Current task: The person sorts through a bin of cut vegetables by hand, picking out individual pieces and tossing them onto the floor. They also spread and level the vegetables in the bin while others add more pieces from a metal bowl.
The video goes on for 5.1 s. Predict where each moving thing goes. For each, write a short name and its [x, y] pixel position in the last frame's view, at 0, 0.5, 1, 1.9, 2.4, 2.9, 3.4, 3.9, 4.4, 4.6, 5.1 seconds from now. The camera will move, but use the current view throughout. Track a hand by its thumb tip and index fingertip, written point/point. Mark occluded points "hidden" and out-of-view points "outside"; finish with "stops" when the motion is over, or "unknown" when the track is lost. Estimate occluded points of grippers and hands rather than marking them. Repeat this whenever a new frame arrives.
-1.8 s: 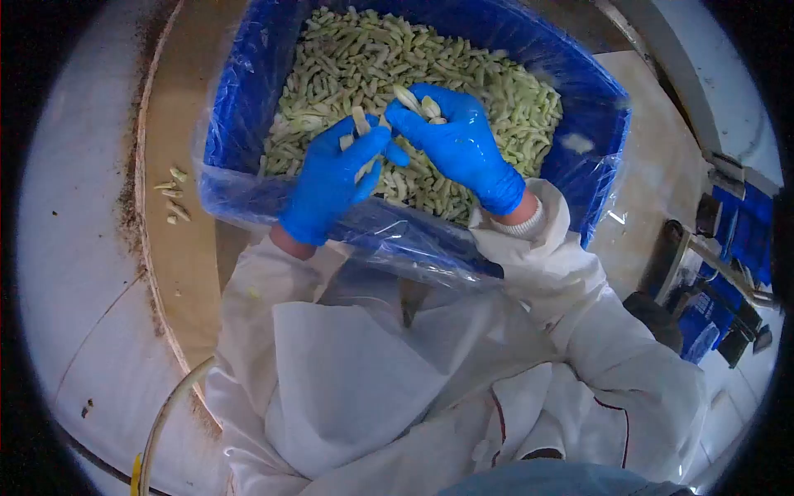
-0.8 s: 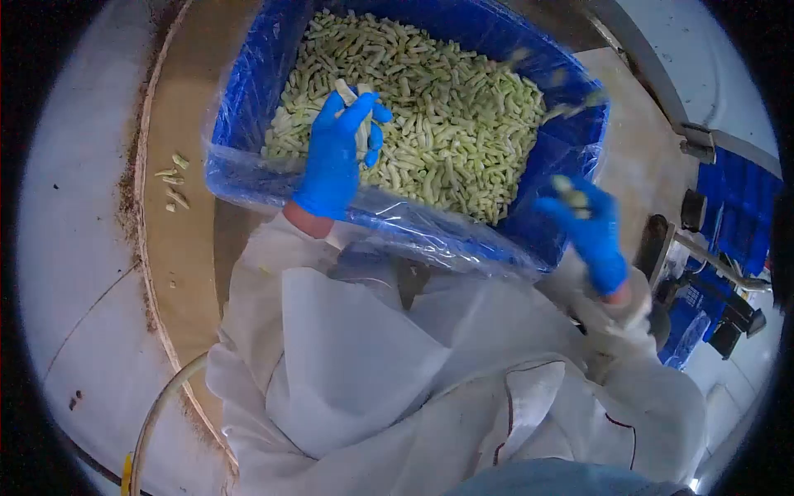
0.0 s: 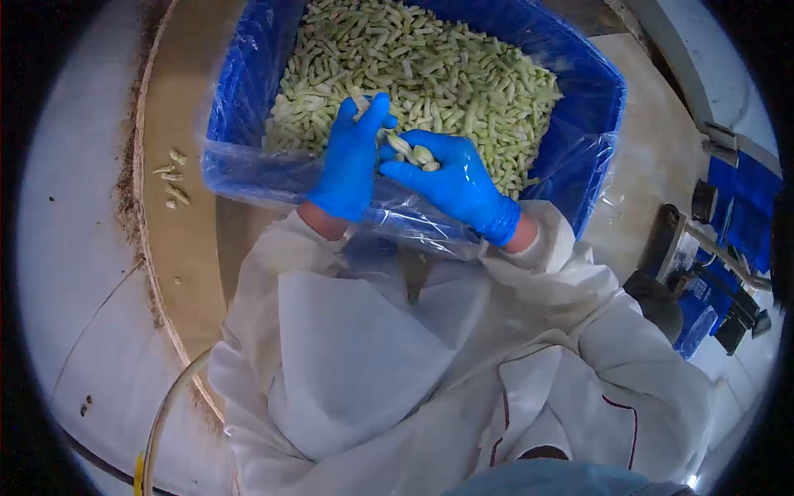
bunch of pale green vegetable sticks: [363, 112] [370, 111] [385, 116] [401, 126] [392, 111] [392, 132] [138, 178] [149, 209] [160, 219] [164, 220] [167, 227]
small bunch of pale green vegetable sticks: [413, 153] [414, 146] [644, 147] [454, 124] [430, 166] hidden hidden hidden hidden hidden hidden
left hand: [384, 100]/[381, 105] [388, 105]/[385, 103] [409, 130]/[402, 115] [416, 140]/[430, 105] [394, 137]/[396, 90] [415, 145]/[393, 98] [141, 190]/[125, 184] [150, 217]/[138, 217] [165, 219]/[147, 238] [170, 218]/[144, 241] [145, 226]/[129, 254]
right hand: [390, 166]/[390, 146] [397, 159]/[400, 154] [616, 136]/[620, 127] [429, 132]/[433, 136] [420, 170]/[409, 161] [447, 107]/[375, 120] [485, 100]/[492, 94] [480, 50]/[506, 37] [435, 99]/[435, 75] [520, 90]/[538, 76] [332, 81]/[353, 32]

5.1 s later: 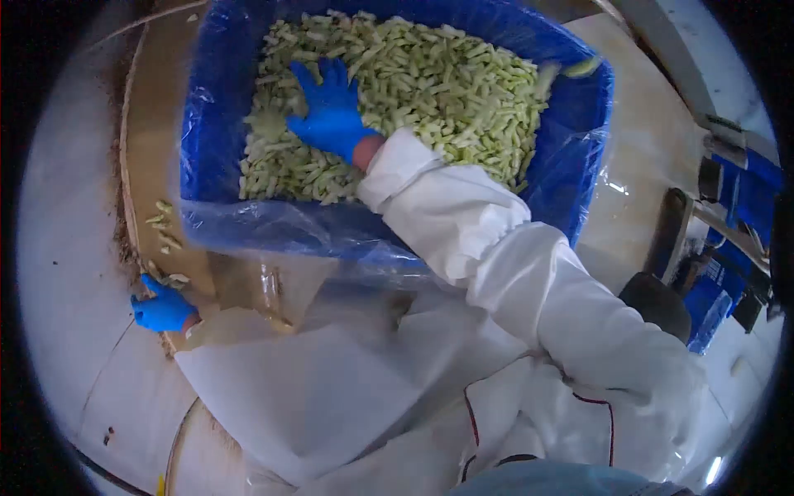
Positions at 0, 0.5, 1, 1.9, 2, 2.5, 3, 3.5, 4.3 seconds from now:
pale green vegetable piece: hidden hidden hidden hidden hidden hidden hidden [365, 132] [396, 205]
left hand: [144, 273]/[134, 298] [296, 150]/[308, 133] [304, 163]/[301, 131] [286, 154]/[287, 143] [277, 158]/[284, 148] [343, 187]/[347, 174] [303, 165]/[303, 141] [351, 151]/[353, 137] [371, 219]/[379, 207]
right hand: [294, 116]/[306, 62] [433, 203]/[417, 192] [501, 133]/[496, 114] [328, 123]/[326, 110] [319, 123]/[318, 109] [367, 174]/[363, 169] [324, 54]/[326, 42] [356, 165]/[361, 157] [378, 218]/[383, 210]

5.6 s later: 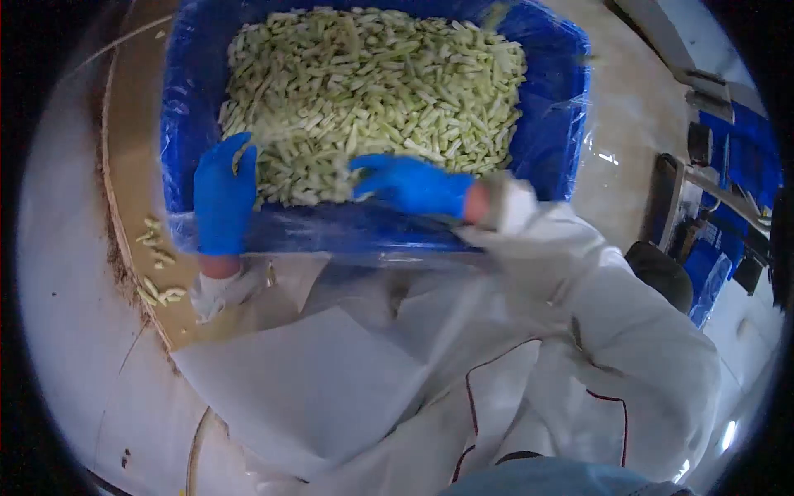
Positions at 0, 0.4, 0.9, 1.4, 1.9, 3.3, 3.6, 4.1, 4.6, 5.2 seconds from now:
left hand: [247, 151]/[244, 137] [256, 163]/[254, 158] [272, 163]/[269, 156] [284, 154]/[282, 145] [255, 177]/[258, 165] [303, 163]/[301, 129] [359, 180]/[362, 171] [270, 151]/[266, 143] [269, 150]/[267, 125] [380, 199]/[363, 165]
right hand: [382, 194]/[355, 194] [423, 117]/[417, 106] [340, 45]/[336, 34] [348, 64]/[348, 51] [307, 143]/[298, 156] [389, 102]/[393, 92] [372, 166]/[371, 172] [474, 131]/[465, 123] [457, 87]/[463, 67] [374, 166]/[365, 165]

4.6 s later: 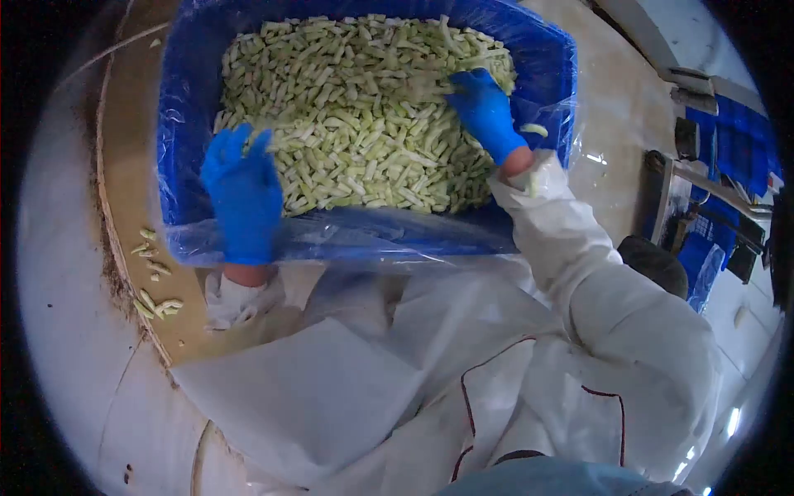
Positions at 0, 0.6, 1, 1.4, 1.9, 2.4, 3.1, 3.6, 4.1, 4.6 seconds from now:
pale green vegetable clump: hidden [373, 183] [377, 214] hidden hidden hidden hidden hidden hidden hidden
pale green vegetable piece: hidden hidden hidden hidden hidden hidden hidden [426, 111] [380, 187] hidden
left hand: [266, 159]/[265, 134] [379, 205]/[361, 172] [327, 177]/[311, 163] [287, 186]/[273, 159] [374, 217]/[371, 215] [259, 180]/[243, 140] [266, 175]/[251, 151] [324, 170]/[320, 135] [330, 193]/[328, 185] [247, 183]/[233, 170]
right hand: [448, 93]/[454, 74] [373, 172]/[364, 172] [387, 190]/[377, 202] [443, 169]/[451, 159] [398, 207]/[388, 197] [399, 47]/[422, 27] [432, 115]/[430, 99] [445, 123]/[441, 115] [385, 200]/[367, 195] [318, 112]/[318, 103]

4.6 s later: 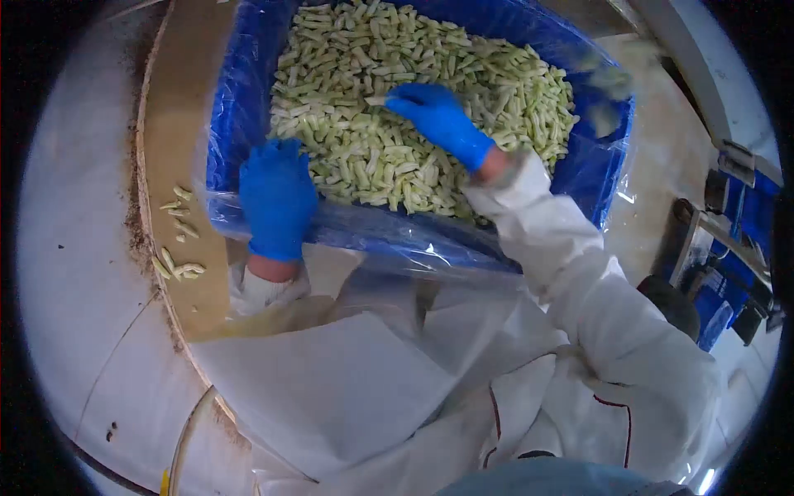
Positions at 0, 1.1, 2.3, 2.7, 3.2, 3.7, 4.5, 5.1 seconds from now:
left hand: [305, 161]/[292, 145] [309, 170]/[313, 143] [312, 151]/[309, 143] [311, 155]/[309, 144] [309, 117]/[299, 116] [360, 149]/[383, 105] [324, 158]/[336, 132] [434, 160]/[436, 129]
right hand: [389, 105]/[388, 96] [535, 215]/[525, 189] [327, 149]/[310, 113] [502, 130]/[503, 106] [503, 84]/[503, 70] [475, 198]/[459, 186] [421, 149]/[406, 120] [495, 151]/[493, 135]

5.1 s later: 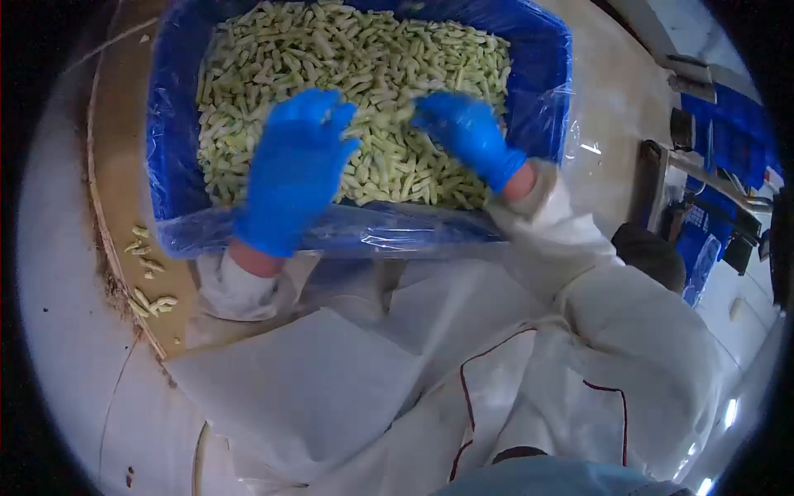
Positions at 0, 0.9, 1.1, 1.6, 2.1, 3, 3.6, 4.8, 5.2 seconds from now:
left hand: [353, 145]/[349, 114] [366, 162]/[377, 127] [398, 173]/[401, 144] [339, 149]/[337, 141] [333, 164]/[329, 142] [302, 156]/[292, 158] [315, 205]/[301, 203] [288, 174]/[282, 143] [366, 191]/[352, 159]
right hand: [423, 123]/[419, 107] [440, 144]/[438, 129] [406, 169]/[406, 160] [397, 186]/[381, 180] [392, 75]/[405, 71] [438, 111]/[428, 93] [317, 176]/[295, 145] [458, 78]/[466, 61] [372, 163]/[367, 159]

